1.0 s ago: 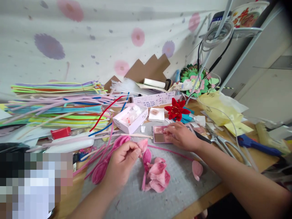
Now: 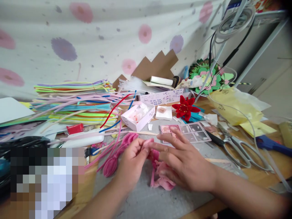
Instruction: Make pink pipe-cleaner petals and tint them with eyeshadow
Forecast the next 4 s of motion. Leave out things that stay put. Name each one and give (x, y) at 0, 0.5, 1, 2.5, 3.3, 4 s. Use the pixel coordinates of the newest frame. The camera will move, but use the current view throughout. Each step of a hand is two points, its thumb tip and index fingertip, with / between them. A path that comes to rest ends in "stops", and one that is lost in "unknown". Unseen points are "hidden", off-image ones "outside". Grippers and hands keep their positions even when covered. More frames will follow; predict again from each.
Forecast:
left hand: (151, 145)/(152, 150) (152, 145)/(152, 152) (149, 142)/(149, 147) (151, 144)/(146, 156) (150, 143)/(147, 152) (152, 146)/(150, 153)
right hand: (160, 168)/(158, 158) (159, 167)/(155, 156) (177, 129)/(177, 132) (160, 161)/(155, 155) (176, 134)/(175, 133) (165, 163)/(161, 154)

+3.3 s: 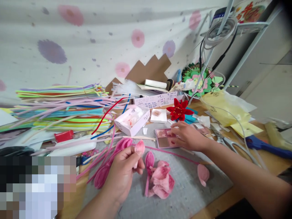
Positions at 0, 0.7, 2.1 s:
right hand: (171, 138)/(170, 136) (159, 171)/(155, 161) (169, 138)/(167, 135)

